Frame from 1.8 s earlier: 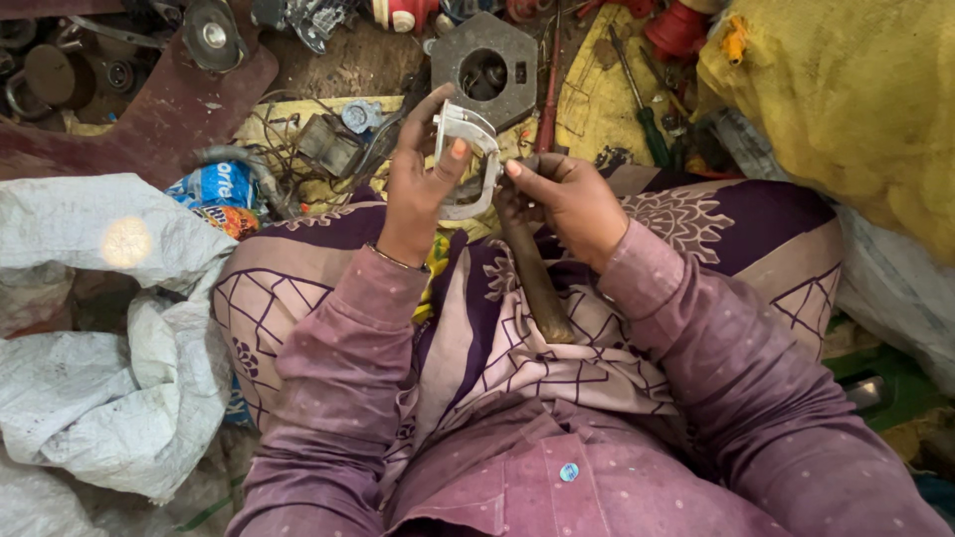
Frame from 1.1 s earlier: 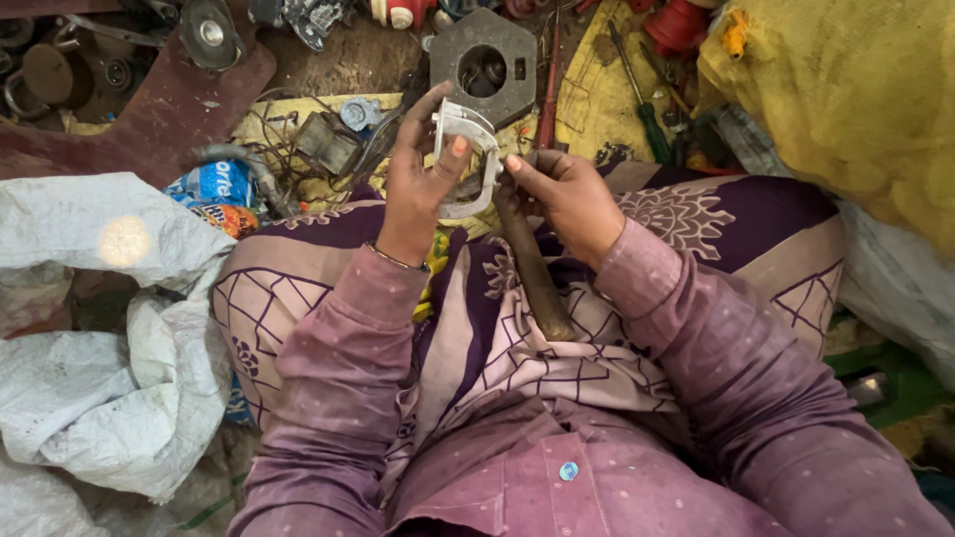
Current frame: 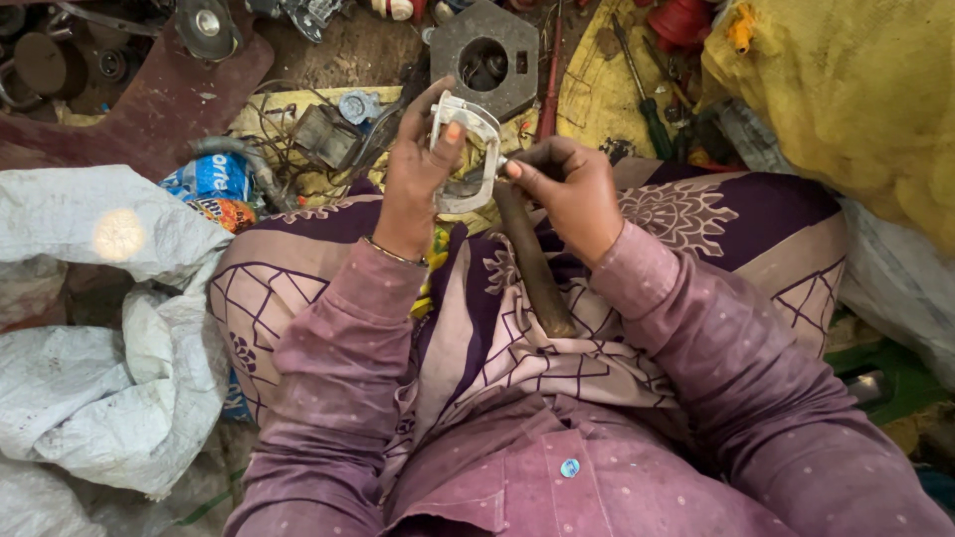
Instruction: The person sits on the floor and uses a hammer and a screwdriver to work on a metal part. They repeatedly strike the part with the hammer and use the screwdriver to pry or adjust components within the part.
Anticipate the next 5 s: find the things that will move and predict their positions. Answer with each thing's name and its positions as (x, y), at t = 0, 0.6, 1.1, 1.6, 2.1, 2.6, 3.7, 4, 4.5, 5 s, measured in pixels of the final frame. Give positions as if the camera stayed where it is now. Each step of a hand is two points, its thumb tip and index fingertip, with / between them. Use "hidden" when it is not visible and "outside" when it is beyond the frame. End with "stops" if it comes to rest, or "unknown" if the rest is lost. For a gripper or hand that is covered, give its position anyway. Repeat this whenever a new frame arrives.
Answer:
silver cast-metal housing frame: (466, 152) (464, 154) (465, 155) (451, 171) (457, 158) (457, 159) (473, 195) (469, 187) (478, 192) (478, 190)
left hand: (459, 132)/(450, 83) (451, 124)/(453, 84) (460, 130)/(452, 84) (419, 109)/(475, 127) (448, 127)/(451, 100) (446, 126)/(448, 97) (494, 208)/(492, 132) (496, 200)/(483, 124) (505, 211)/(492, 128) (505, 209)/(487, 124)
right hand: (512, 168)/(514, 166) (513, 172)/(518, 164) (512, 167)/(509, 174) (503, 193)/(496, 182) (511, 176)/(507, 181) (517, 168)/(506, 177) (509, 237)/(509, 238) (497, 233)/(504, 198) stops

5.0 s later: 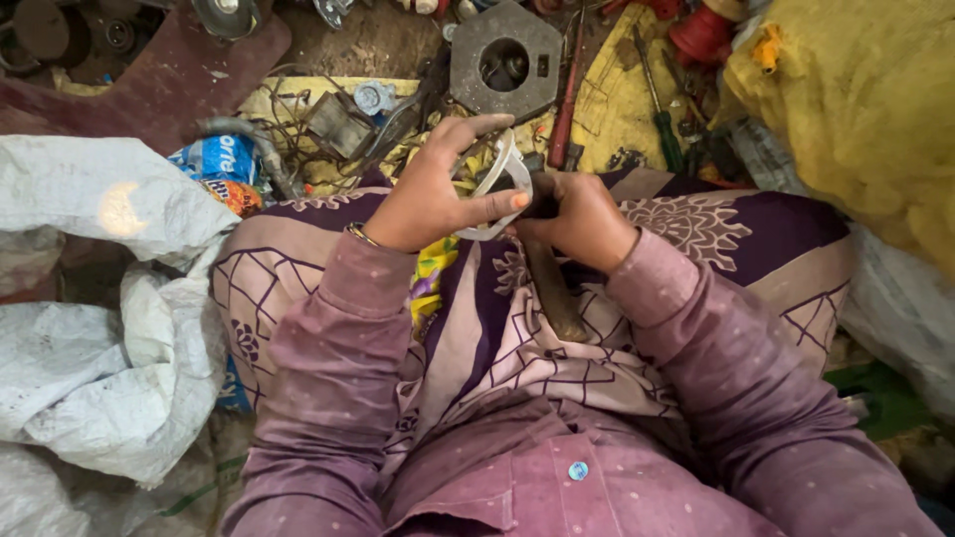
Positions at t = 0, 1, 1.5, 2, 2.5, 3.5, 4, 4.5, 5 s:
silver cast-metal housing frame: (491, 185) (486, 185) (485, 179) (485, 182) (397, 105) (449, 101) (454, 117) stops
left hand: (521, 204)/(507, 119) (517, 208)/(499, 119) (517, 195)/(494, 114) (516, 197)/(496, 115) (397, 88)/(372, 35) (436, 76)/(427, 36) (449, 87)/(429, 49) stops
right hand: (513, 231)/(514, 202) (511, 231)/(513, 208) (512, 231)/(508, 219) (510, 227)/(509, 216) (533, 186)/(535, 167) (443, 122)/(419, 106) (433, 176)/(416, 152) (451, 171)/(440, 155) (442, 194)/(424, 169)

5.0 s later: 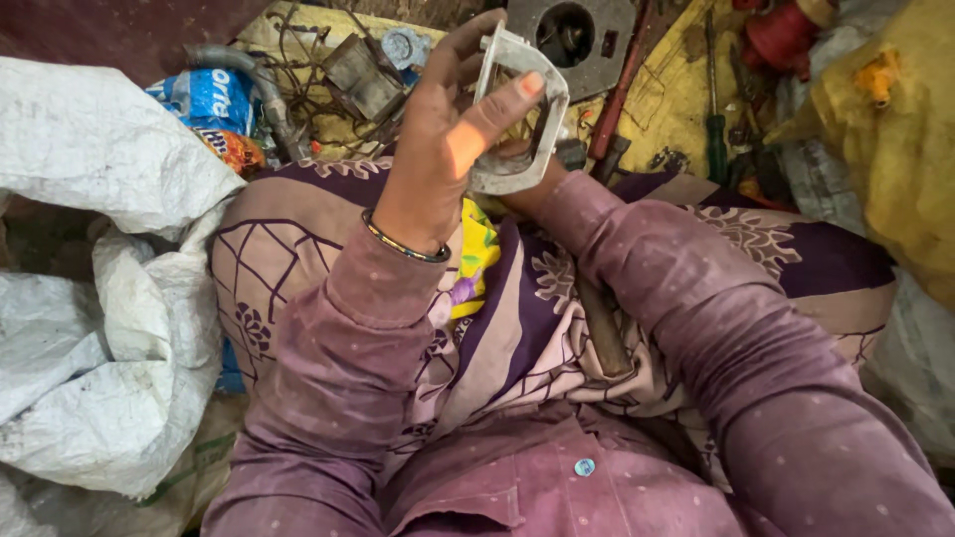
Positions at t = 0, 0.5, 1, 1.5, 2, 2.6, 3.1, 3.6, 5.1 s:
left hand: (522, 93)/(500, 21) (533, 101)/(508, 27) (531, 94)/(505, 23) (531, 97)/(507, 20) (525, 99)/(501, 22) (520, 104)/(500, 31) (530, 106)/(511, 35) (521, 98)/(503, 31) (505, 78)/(492, 24)
right hand: (460, 179)/(444, 149) (455, 156)/(444, 116) (477, 162)/(472, 139) (583, 134)/(584, 118) (778, 27)/(752, 32) (707, 23)/(717, 38) (664, 7)/outside (665, 0)/outside unknown

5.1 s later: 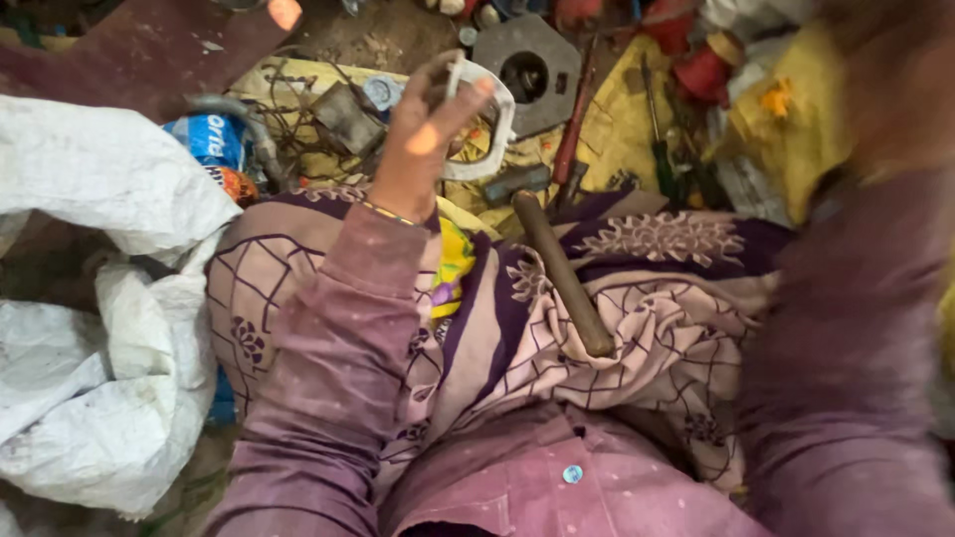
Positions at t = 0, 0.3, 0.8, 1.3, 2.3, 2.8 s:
silver cast-metal housing frame: (475, 119) (453, 119) (501, 148) (508, 162) (486, 155) (498, 166)
left hand: (473, 95)/(461, 58) (430, 94)/(431, 62) (460, 93)/(518, 95) (443, 83)/(547, 112) (380, 94)/(514, 86) (399, 97)/(538, 101)

